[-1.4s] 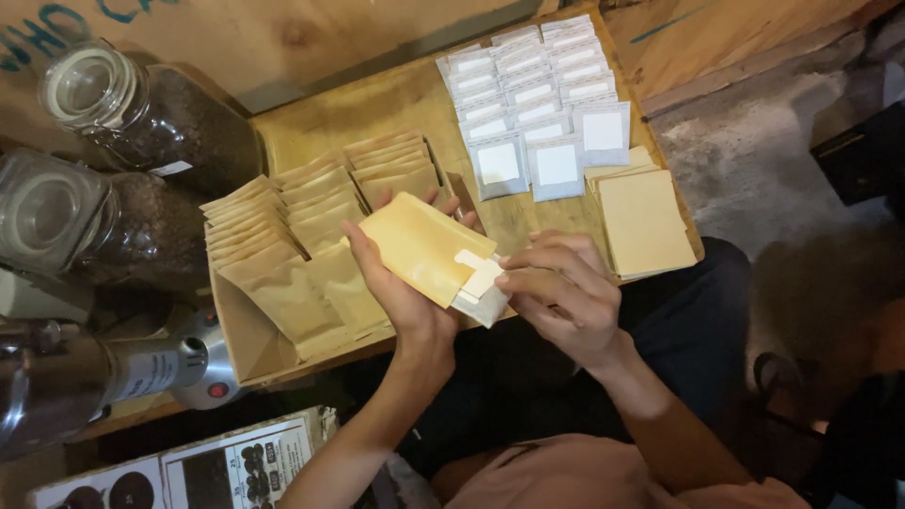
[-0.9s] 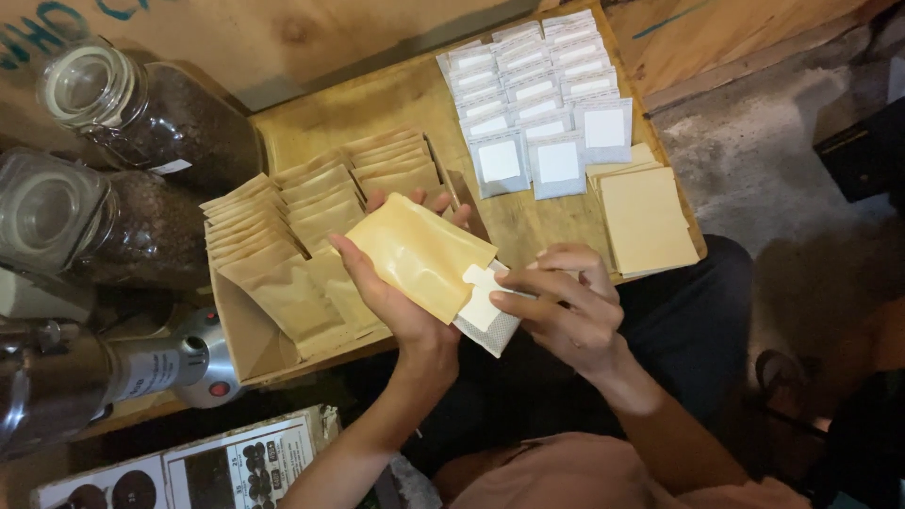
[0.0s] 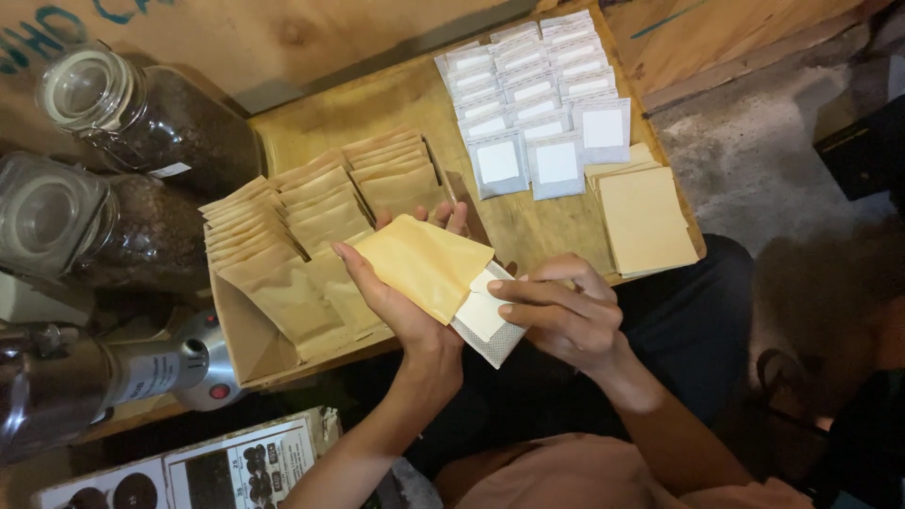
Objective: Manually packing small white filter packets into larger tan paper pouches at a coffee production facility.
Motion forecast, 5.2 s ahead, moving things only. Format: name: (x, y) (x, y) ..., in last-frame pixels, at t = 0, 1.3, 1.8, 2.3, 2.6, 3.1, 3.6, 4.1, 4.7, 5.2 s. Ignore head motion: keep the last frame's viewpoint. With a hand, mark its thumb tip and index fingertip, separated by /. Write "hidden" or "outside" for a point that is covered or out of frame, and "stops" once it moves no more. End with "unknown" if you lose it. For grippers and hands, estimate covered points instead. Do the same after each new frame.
tan paper pouch: (421, 267) (424, 271) (439, 247) (435, 259) (422, 259) (417, 255) (420, 249) (424, 234) (433, 237) (437, 236)
white filter packet: (488, 315) (489, 317) (515, 270) (494, 299) (480, 308) (471, 301) hidden hidden hidden hidden
left hand: (331, 248)/(383, 216) (338, 253)/(387, 226) (403, 221)/(399, 213) (371, 233)/(401, 206) (347, 236)/(386, 202) (344, 236)/(380, 194) (355, 241)/(408, 181) (351, 212)/(403, 162) (364, 208)/(426, 160) (379, 204)/(448, 169)
right hand: (504, 299)/(494, 308) (501, 301)/(497, 314) (516, 273)/(533, 259) (511, 276)/(507, 282) (489, 298)/(483, 301) (474, 325)/(469, 294) (468, 387)/(451, 295) (450, 363)/(451, 269) (440, 355)/(450, 251) (432, 346)/(460, 236)

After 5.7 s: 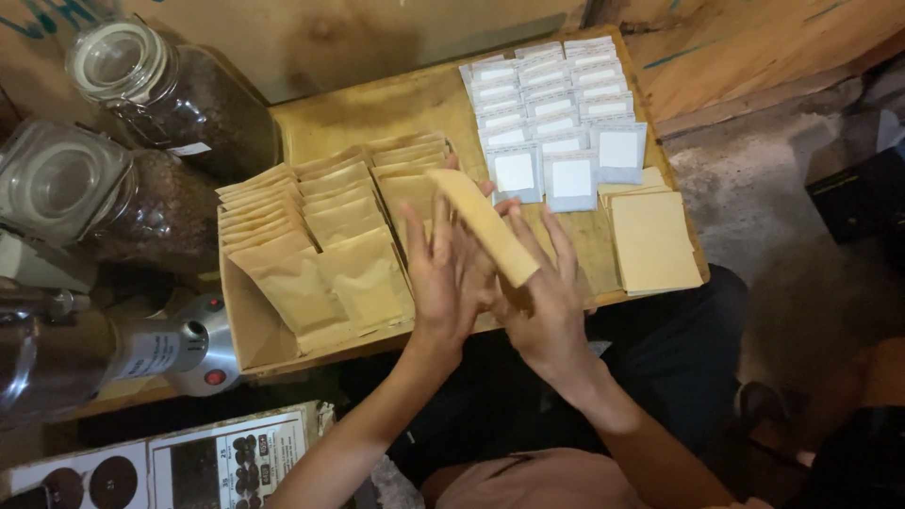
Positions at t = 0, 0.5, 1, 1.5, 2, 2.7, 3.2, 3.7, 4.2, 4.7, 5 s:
tan paper pouch: (484, 226) (498, 202) (509, 241) (544, 220) (539, 252) (544, 254) (547, 254) (545, 259) (544, 254) (512, 268) (528, 248)
left hand: (402, 210)/(454, 161) (479, 219)/(463, 194) (491, 227)/(449, 183) (497, 226)/(491, 185) (535, 239)/(522, 237) (526, 232)/(519, 232) (530, 237)/(526, 237) (522, 231)/(520, 234) (511, 222)/(511, 227) (529, 247)/(516, 202) (521, 240)/(515, 235)
right hand: (477, 288)/(501, 230) (544, 249)/(530, 258) (534, 251)/(562, 205) (560, 214)/(567, 214) (533, 244)/(539, 237) (550, 233)/(548, 222) (556, 230)/(553, 221) (576, 217)/(556, 223) (609, 205)/(581, 226) (521, 271)/(521, 250) (528, 261)/(540, 244)

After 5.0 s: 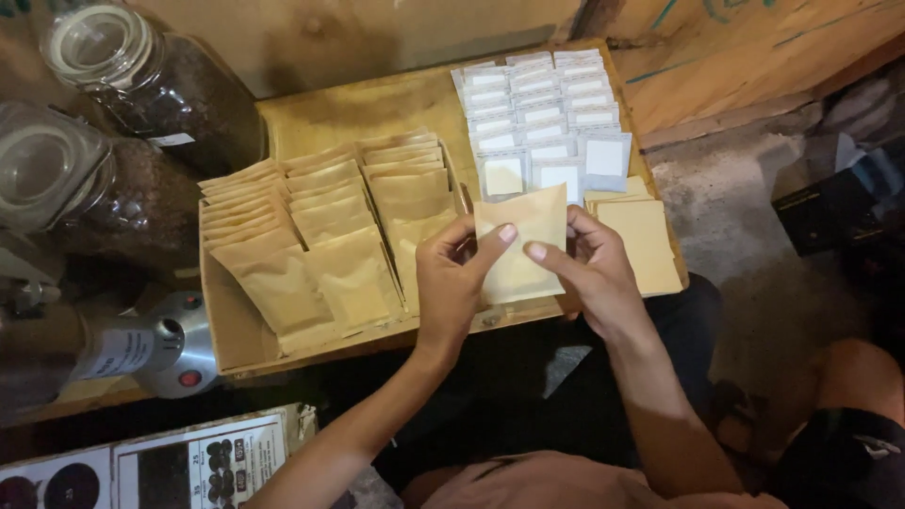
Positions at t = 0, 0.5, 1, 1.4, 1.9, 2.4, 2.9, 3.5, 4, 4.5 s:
tan paper pouch: (522, 245) (531, 253) (533, 243) (488, 194) (341, 285) (336, 291) (340, 283) stops
tan paper pouch: (639, 246) (639, 246) (639, 246) (639, 246) (639, 246) (639, 246) (639, 246) (630, 244) (671, 240) (615, 237)
left hand: (518, 234)/(510, 230) (513, 229)/(510, 230) (507, 222)/(499, 218) (350, 216)/(367, 218) (258, 277)/(256, 277) (245, 287)/(250, 282) (244, 289)/(253, 284) (267, 284)/(270, 276) (292, 280)/(290, 273) (529, 245)/(499, 203)
right hand: (523, 256)/(535, 240) (561, 227)/(567, 243) (564, 218)/(576, 232) (522, 184)/(534, 137) (366, 265)/(326, 231) (355, 268)/(336, 243) (377, 201)/(361, 180) (638, 248)/(671, 231) (686, 245)/(706, 225) (627, 231)/(636, 230)

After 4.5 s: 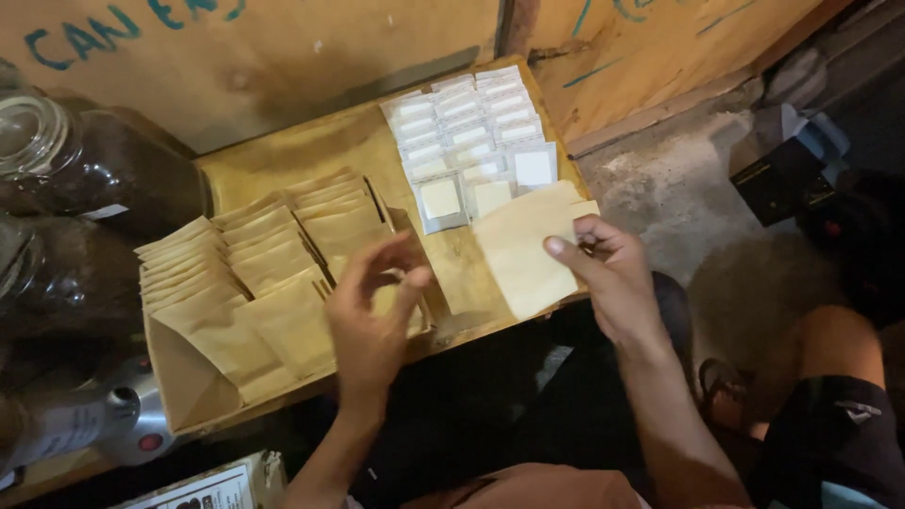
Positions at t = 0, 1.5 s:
tan paper pouch: (534, 247) (452, 207)
left hand: (436, 273)/(408, 236) (429, 233)/(409, 199)
right hand: (545, 241)/(555, 238) (506, 196)/(534, 174)

